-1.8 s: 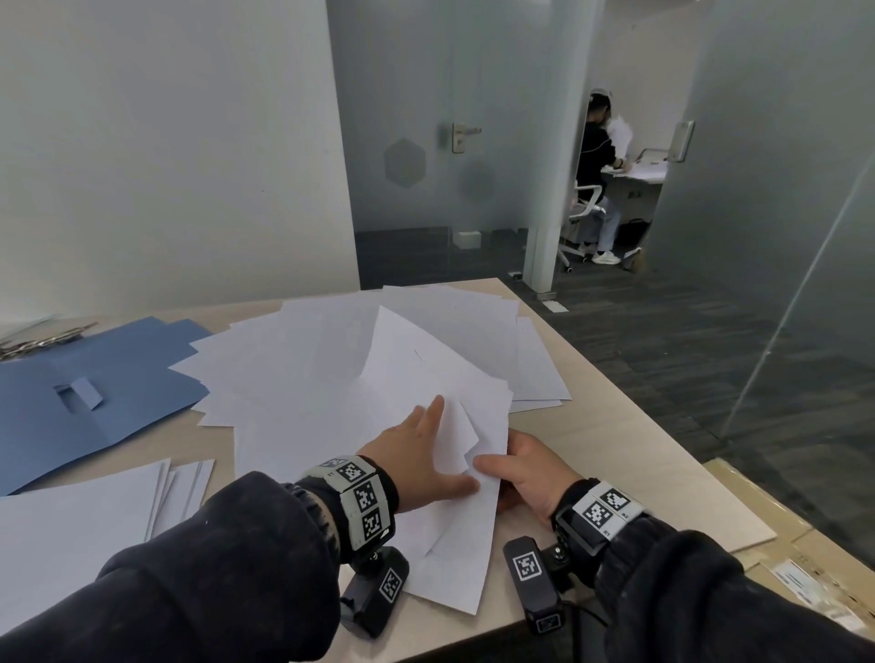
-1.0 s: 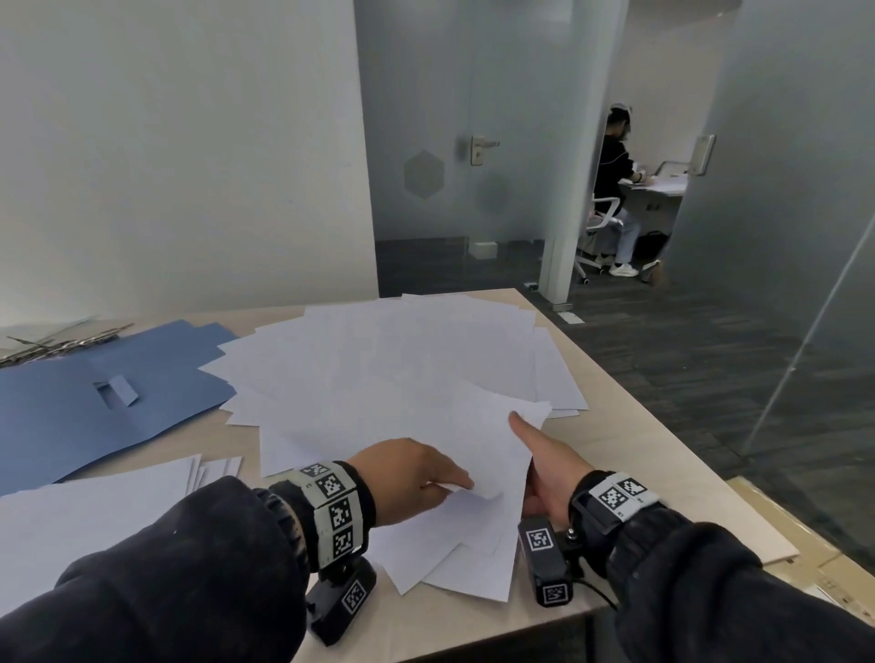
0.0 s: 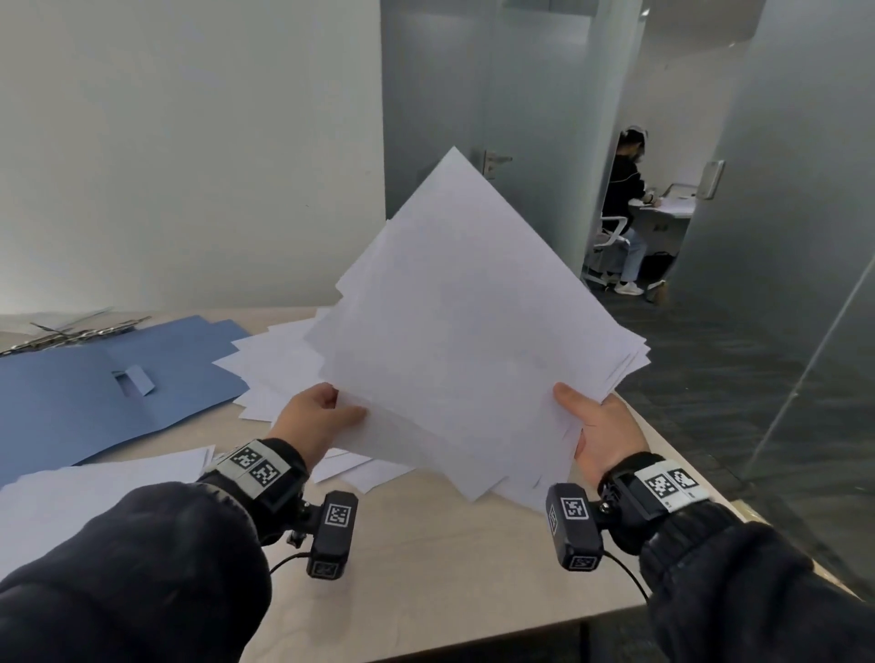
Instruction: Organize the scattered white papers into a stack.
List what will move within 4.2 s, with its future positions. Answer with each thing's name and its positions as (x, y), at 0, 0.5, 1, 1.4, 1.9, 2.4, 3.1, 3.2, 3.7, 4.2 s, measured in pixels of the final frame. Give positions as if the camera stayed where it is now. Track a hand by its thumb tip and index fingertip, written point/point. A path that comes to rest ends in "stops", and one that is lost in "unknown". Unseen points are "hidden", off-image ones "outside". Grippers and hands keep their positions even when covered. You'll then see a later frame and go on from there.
bunch of white paper sheets: (465, 335) (458, 369) (458, 374) (456, 398) (458, 429) (457, 411) (469, 407) (452, 401) (270, 406) (158, 558)
left hand: (368, 412)/(356, 408) (348, 426)/(330, 380) (361, 387)/(330, 349) (360, 401)/(358, 393) (373, 413)/(370, 402) (368, 408)/(363, 383) (371, 400)/(380, 393) (345, 394)/(355, 390) (79, 445)/(103, 433) outside
right hand: (557, 385)/(549, 379) (550, 385)/(541, 374) (546, 378)/(538, 369) (534, 384)/(535, 375) (537, 412)/(536, 397) (520, 425)/(519, 406) (520, 415)/(523, 404) (509, 413)/(511, 399) (350, 412)/(355, 403) (205, 469)/(193, 473)

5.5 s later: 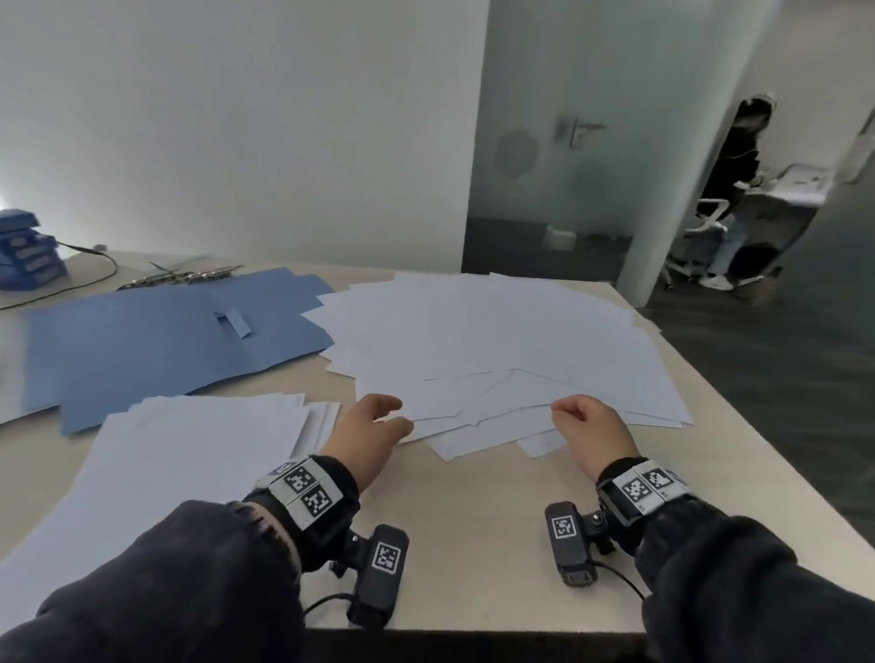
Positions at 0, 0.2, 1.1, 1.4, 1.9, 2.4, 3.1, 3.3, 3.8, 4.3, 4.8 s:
bunch of white paper sheets: (458, 390) (458, 390) (458, 373) (458, 371) (450, 368) (458, 383) (455, 380) (447, 380) (446, 384) (466, 424) (465, 424)
left hand: (409, 418)/(404, 401) (414, 400)/(406, 388) (374, 376)/(375, 378) (388, 360)/(386, 367) (397, 370)/(392, 379) (395, 378)/(392, 381) (406, 370)/(393, 382) (411, 372)/(398, 381) (397, 399)/(385, 397) (414, 412)/(405, 410) (411, 407)/(405, 406)
right hand: (556, 412)/(547, 408) (568, 423)/(563, 417) (515, 415)/(512, 401) (518, 413)/(514, 396) (516, 375)/(518, 375) (509, 386)/(527, 361) (514, 435)/(504, 395) (499, 454)/(484, 409) (512, 404)/(512, 382) (523, 406)/(538, 387) (540, 401)/(550, 397)

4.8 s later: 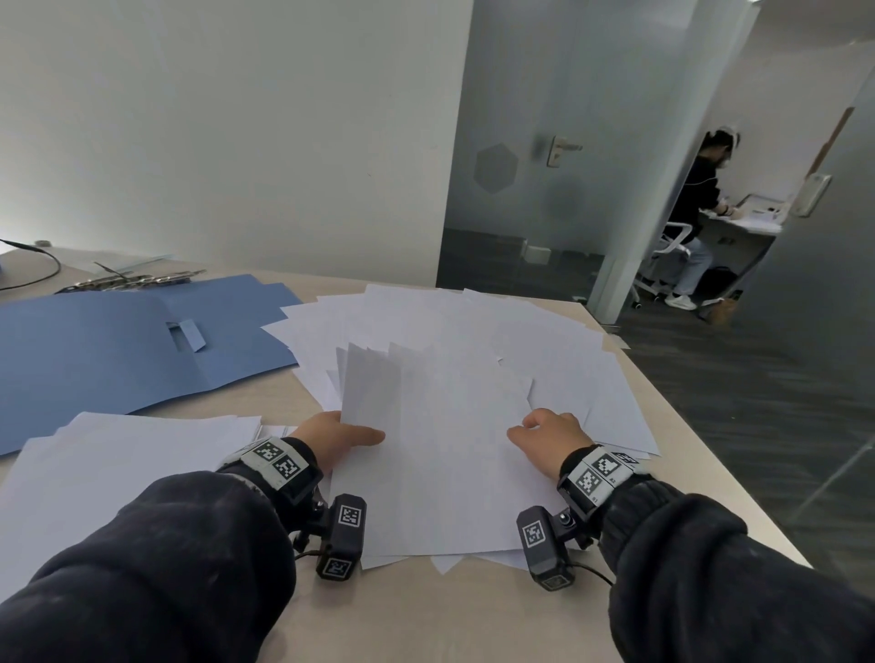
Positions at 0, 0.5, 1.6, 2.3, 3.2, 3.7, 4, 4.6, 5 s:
bunch of white paper sheets: (435, 451) (427, 458) (444, 514) (465, 491) (464, 509) (480, 459) (465, 496) (461, 480) (483, 326)
left hand: (377, 435)/(371, 434) (375, 447)/(370, 435) (373, 471)/(382, 451) (390, 431)/(384, 440) (376, 435)/(401, 432) (410, 434)/(392, 434) (398, 454)/(390, 444) (387, 439)/(390, 418) (409, 327)/(398, 308)
right hand: (512, 430)/(523, 424) (493, 443)/(495, 439) (507, 469)/(502, 461) (524, 459)/(534, 459) (516, 457)/(509, 451) (533, 423)/(534, 403) (523, 435)/(519, 426) (524, 437)/(522, 419) (553, 338)/(554, 321)

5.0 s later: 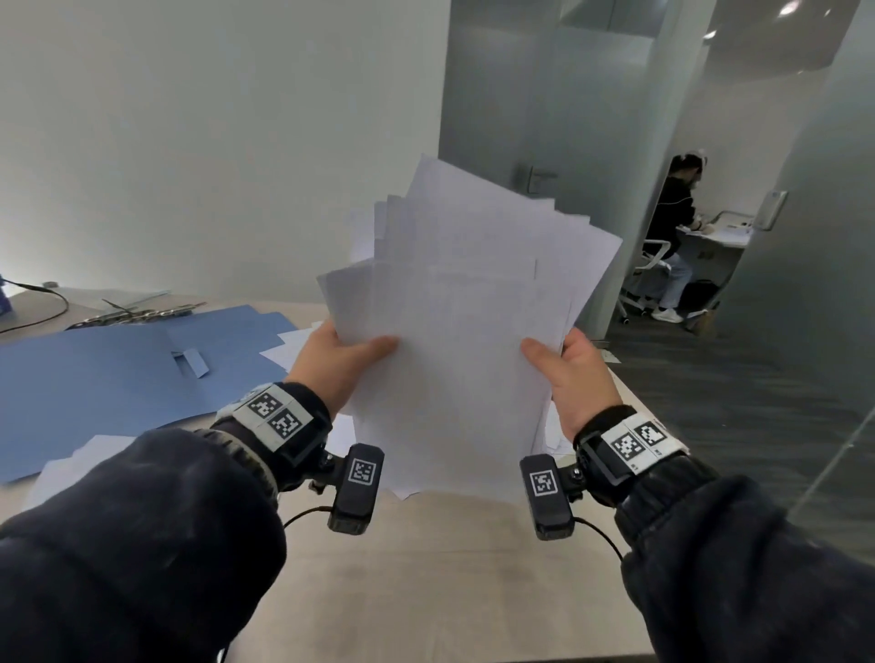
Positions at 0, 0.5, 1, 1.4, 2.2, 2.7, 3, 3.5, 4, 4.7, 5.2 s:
bunch of white paper sheets: (458, 335) (466, 375) (474, 374) (475, 379) (390, 403) (171, 534) (157, 563) (106, 492) stops
left hand: (395, 339)/(385, 324) (427, 386)/(398, 343) (427, 368)/(416, 350) (427, 405)/(425, 385) (292, 397)/(307, 381) outside/(6, 512) outside (181, 483)/(195, 472) (370, 452)/(371, 440) (346, 397)/(336, 400) (340, 381)/(339, 386)
right hand: (524, 344)/(523, 330) (510, 361)/(534, 332) (520, 352)/(543, 328) (514, 391)/(515, 379) (450, 370)/(436, 367) (225, 452)/(221, 448) (199, 476)/(191, 476) (284, 465)/(280, 467) (481, 444)/(477, 439) (455, 444)/(477, 412) (448, 443)/(473, 421)

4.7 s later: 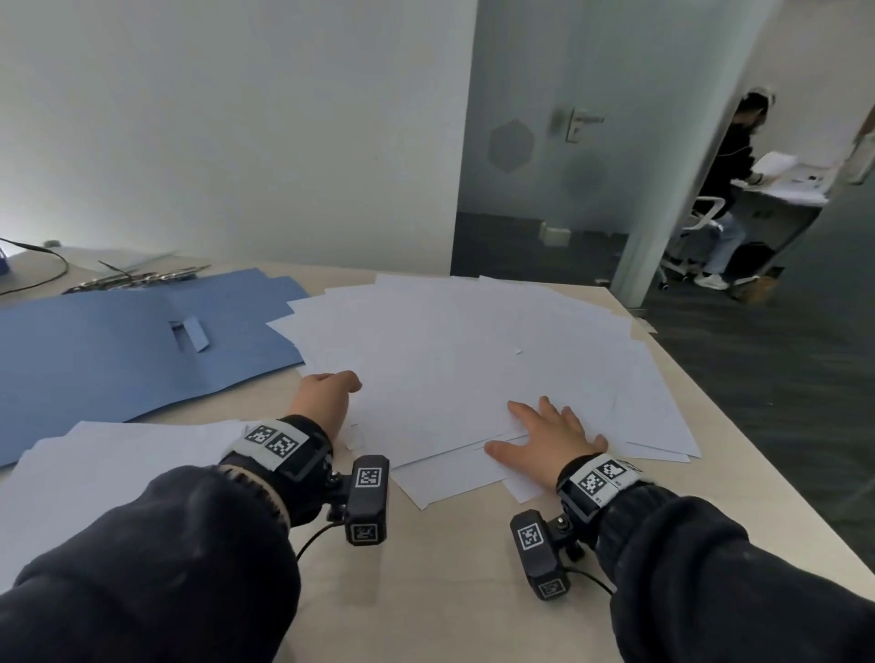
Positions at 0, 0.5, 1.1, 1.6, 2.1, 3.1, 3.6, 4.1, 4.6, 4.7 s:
bunch of white paper sheets: (437, 399) (432, 395) (433, 387) (434, 400) (458, 469) (460, 466) (456, 444) (419, 458) (427, 443) (426, 444)
left hand: (358, 383)/(348, 384) (352, 363)/(351, 367) (373, 370)/(360, 377) (363, 405)/(352, 394) (370, 468)/(359, 458) (370, 430)/(367, 449) (361, 462)/(364, 459) (371, 453)/(360, 452) (355, 471)/(361, 445) (353, 470)/(361, 448)
right hand: (486, 441)/(511, 401) (477, 440)/(506, 411) (479, 439)/(509, 411) (491, 431)/(516, 400) (538, 464)/(566, 413) (542, 417)/(540, 418) (535, 437)/(551, 402) (477, 463)/(477, 420) (534, 409)/(544, 397) (530, 421)/(529, 401)

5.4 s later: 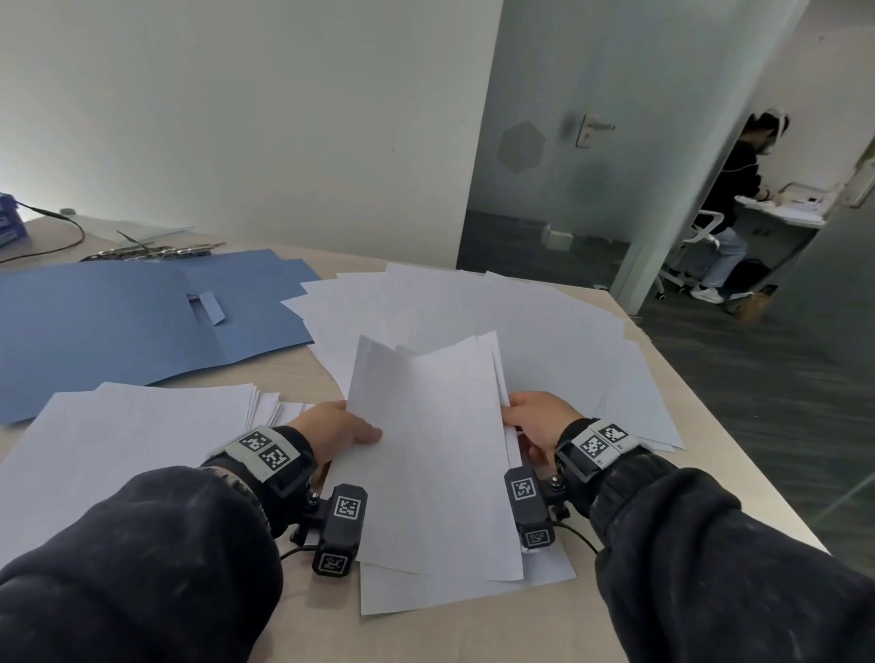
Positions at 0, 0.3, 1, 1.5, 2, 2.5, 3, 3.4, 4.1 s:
bunch of white paper sheets: (435, 465) (439, 463) (437, 463) (436, 464) (424, 445) (403, 409) (438, 410) (458, 411) (457, 427)
left hand: (374, 444)/(376, 429) (368, 444)/(372, 426) (377, 442)/(380, 423) (379, 442)/(382, 422) (361, 436)/(368, 415) (353, 416)/(348, 401) (384, 388)/(381, 374) (412, 384)/(411, 375) (410, 401)/(401, 399)
right hand: (491, 411)/(497, 429) (551, 394)/(561, 413) (543, 397)/(594, 367) (546, 401)/(587, 361) (545, 413)/(569, 376) (555, 458)/(542, 390) (527, 438)/(522, 405) (523, 433)/(524, 409) (518, 425)/(520, 406)

